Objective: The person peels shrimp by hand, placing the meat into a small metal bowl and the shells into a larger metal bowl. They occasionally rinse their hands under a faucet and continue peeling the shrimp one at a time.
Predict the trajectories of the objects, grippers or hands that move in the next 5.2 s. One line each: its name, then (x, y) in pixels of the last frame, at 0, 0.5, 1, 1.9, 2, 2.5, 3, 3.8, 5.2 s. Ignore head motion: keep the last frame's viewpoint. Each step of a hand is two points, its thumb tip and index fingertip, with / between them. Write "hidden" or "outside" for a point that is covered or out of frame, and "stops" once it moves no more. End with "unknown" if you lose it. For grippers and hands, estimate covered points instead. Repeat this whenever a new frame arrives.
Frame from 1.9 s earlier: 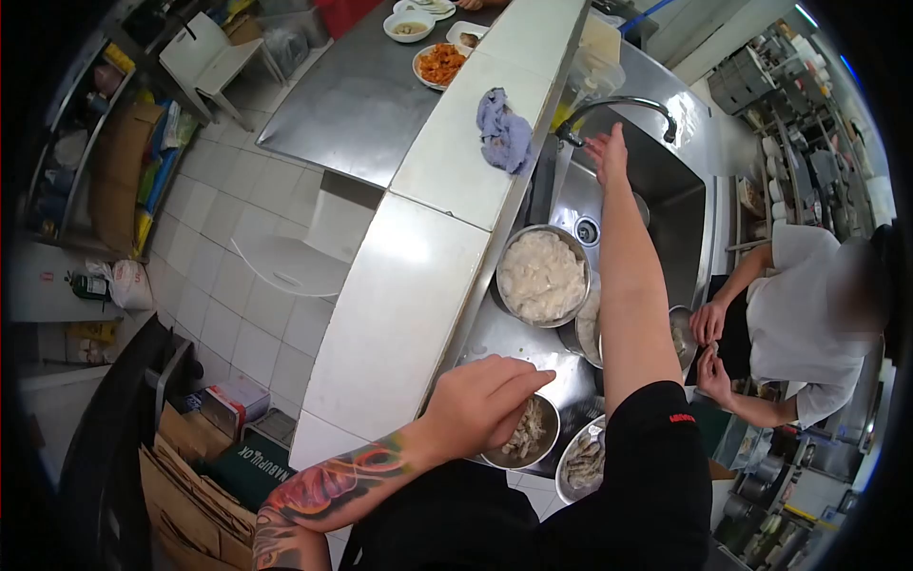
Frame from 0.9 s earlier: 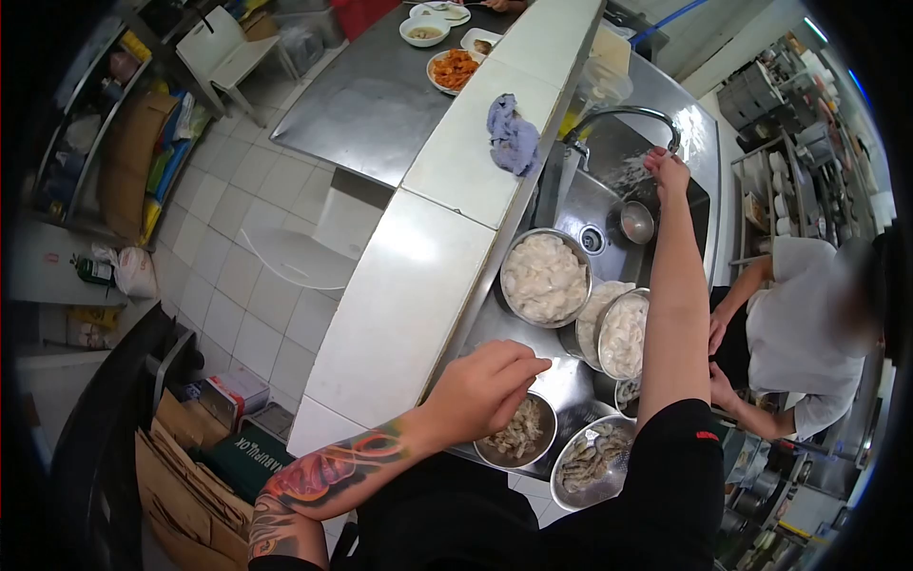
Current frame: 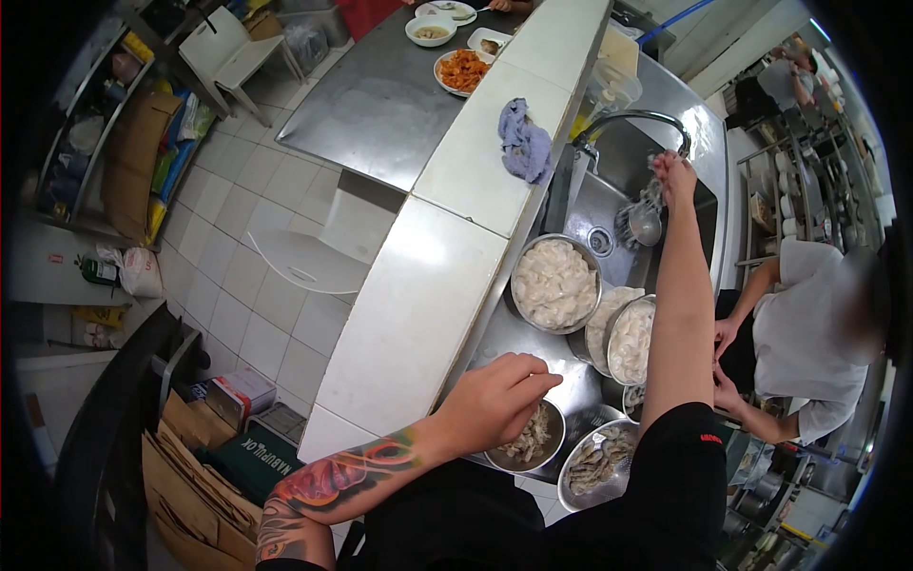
raw gray shrimp: hidden hidden hidden hidden hidden hidden hidden (570, 466) (547, 443)
left hand: (535, 393)/(555, 378) (534, 393)/(554, 377) (539, 398)/(557, 386) (508, 413)/(505, 394) (507, 415)/(506, 395) (514, 419)/(516, 396) (517, 433)/(525, 410) (517, 434)/(521, 412) (545, 453)/(557, 448)
right hand: (668, 153)/(665, 150) (602, 149)/(598, 154) (588, 199)/(589, 194) (542, 445)/(540, 433) (537, 437)/(533, 426) (593, 461)/(593, 454) (579, 473)/(582, 470) (559, 472)/(565, 466) (544, 441)/(555, 426)

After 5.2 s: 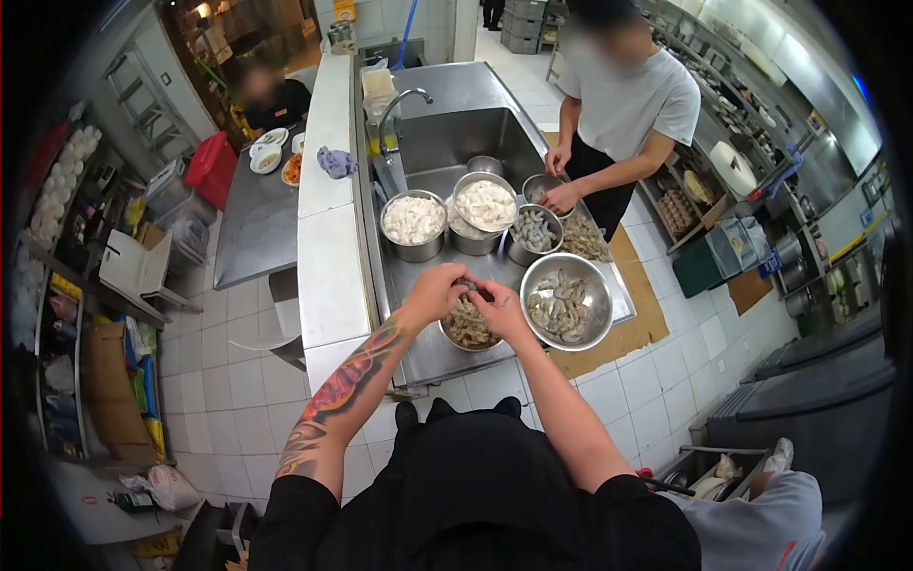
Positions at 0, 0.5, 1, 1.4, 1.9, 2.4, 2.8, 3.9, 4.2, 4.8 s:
right hand: (470, 292)/(472, 282) (472, 288)/(468, 285) (478, 284)/(473, 289) (480, 296)/(482, 290) (475, 289)/(475, 274) (484, 285)/(477, 278) (476, 285)/(478, 273) (483, 277)/(483, 272) (493, 278)/(494, 271) (482, 280)/(475, 287)

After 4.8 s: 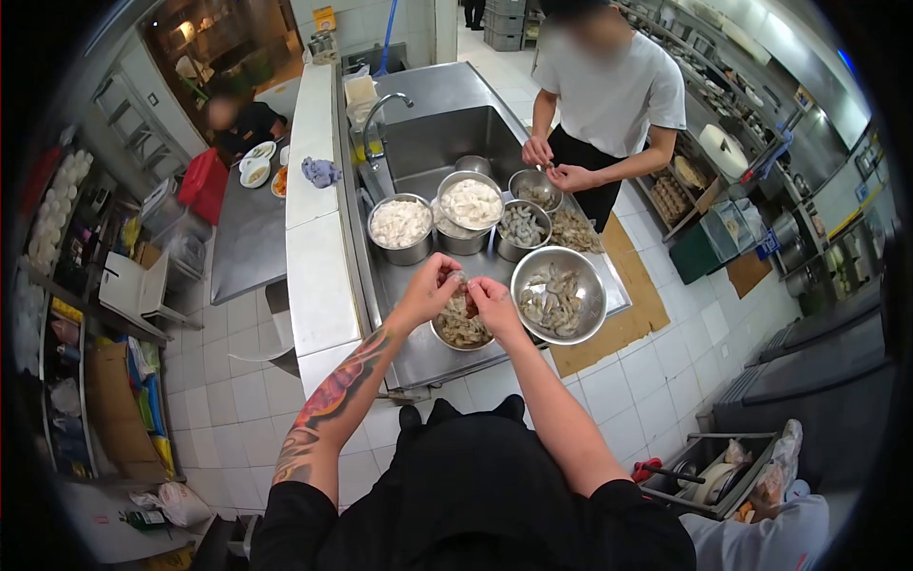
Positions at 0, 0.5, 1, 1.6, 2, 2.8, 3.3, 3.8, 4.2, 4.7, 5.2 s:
raw gray shrimp: hidden hidden hidden hidden hidden hidden hidden (538, 305) (541, 285) (450, 287) (458, 287)
left hand: (458, 274)/(456, 265) (449, 273)/(450, 262) (457, 283)/(453, 279) (457, 283)/(459, 274) (462, 283)/(462, 270) (459, 281)/(459, 264) (447, 282)/(447, 269) (455, 289)/(454, 275) (455, 292)/(455, 281) (445, 280)/(450, 276) (452, 283)/(458, 274)
right hand: (469, 279)/(462, 286) (477, 294)/(478, 291) (462, 288)/(462, 282) (477, 296)/(479, 291) (475, 274)/(469, 274) (549, 305)/(549, 301) (541, 313)/(540, 301) (538, 321)/(539, 312) (537, 282)/(539, 284) (461, 296)/(455, 288) (461, 290)/(461, 286)

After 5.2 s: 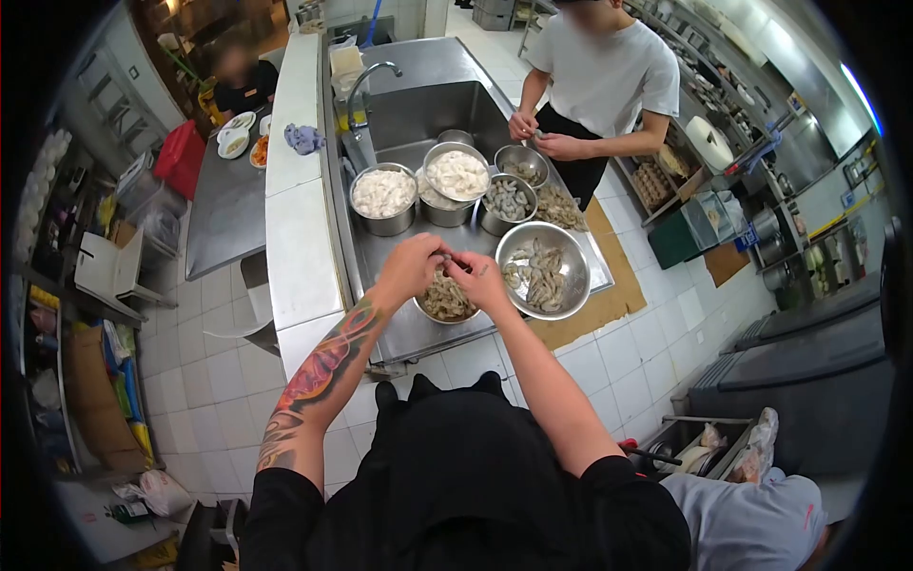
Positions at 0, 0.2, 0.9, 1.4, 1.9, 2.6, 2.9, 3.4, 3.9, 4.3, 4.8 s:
raw gray shrimp: (445, 258) (448, 259) (444, 262) (447, 263) (449, 260) (446, 251) (451, 254) (446, 253) (448, 256) (456, 260) (474, 228)
right hand: (447, 262)/(447, 257) (450, 259)/(449, 256) (443, 263)/(442, 251) (457, 255)/(450, 252) (456, 253)/(449, 249) (447, 251)/(446, 245) (458, 246)/(454, 242) (458, 251)/(458, 249) (454, 255)/(450, 265) (464, 262)/(463, 262) (484, 225)/(477, 222)

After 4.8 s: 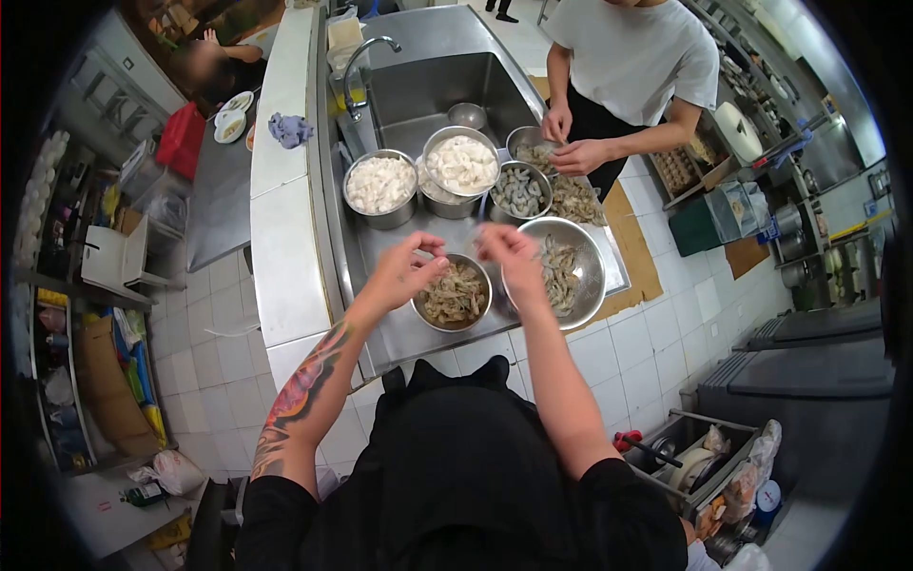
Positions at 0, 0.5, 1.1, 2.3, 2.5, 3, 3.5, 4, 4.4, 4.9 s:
raw gray shrimp: hidden hidden (524, 271) (468, 264) (467, 270) (466, 268) (453, 266) (459, 269) stops
left hand: (442, 259)/(440, 243) (422, 243)/(421, 229) (417, 243)/(416, 235) (460, 264)/(463, 252) (463, 269)/(464, 258) (458, 266)/(458, 257) (439, 267)/(444, 257) (457, 267)/(453, 264) (460, 271)/(459, 265) (455, 274)/(456, 267)
right hand: (487, 232)/(479, 226) (566, 257)/(564, 254) (526, 283)/(527, 280) (465, 272)/(461, 264) (467, 278)/(465, 275) (466, 270)/(463, 273) (457, 273)/(456, 258) (459, 273)/(454, 261) (464, 275)/(457, 267) (463, 276)/(461, 264)

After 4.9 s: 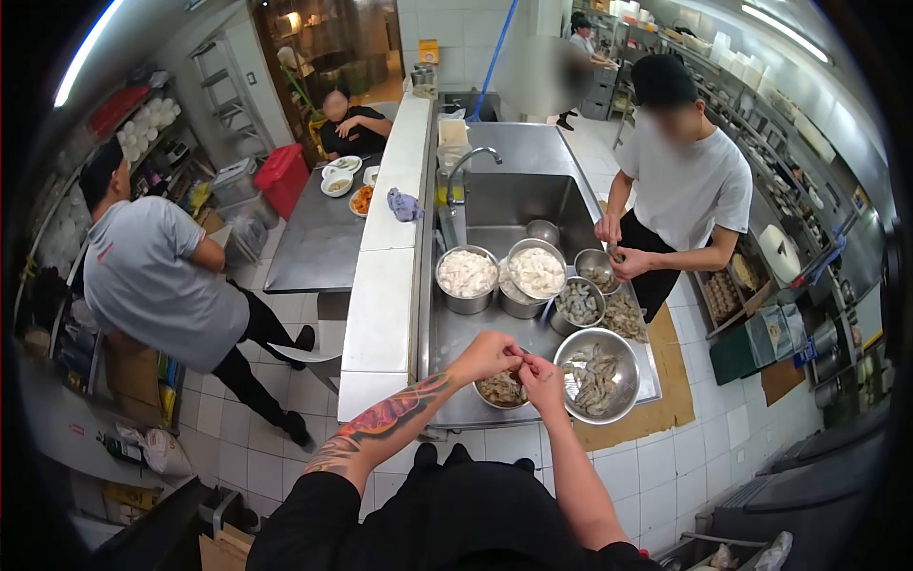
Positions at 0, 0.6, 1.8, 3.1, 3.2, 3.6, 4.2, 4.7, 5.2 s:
raw gray shrimp: (522, 357) (521, 358) (524, 358) (521, 364) (520, 364) (515, 363) (509, 358) (515, 365) (523, 379)
right hand: (523, 360)/(523, 351) (519, 357)/(521, 349) (526, 356)/(527, 352) (524, 364)/(520, 371) (525, 365)/(522, 372) (527, 367)/(525, 372) (515, 360)/(511, 356) (521, 364)/(519, 365) (533, 374)/(530, 374)

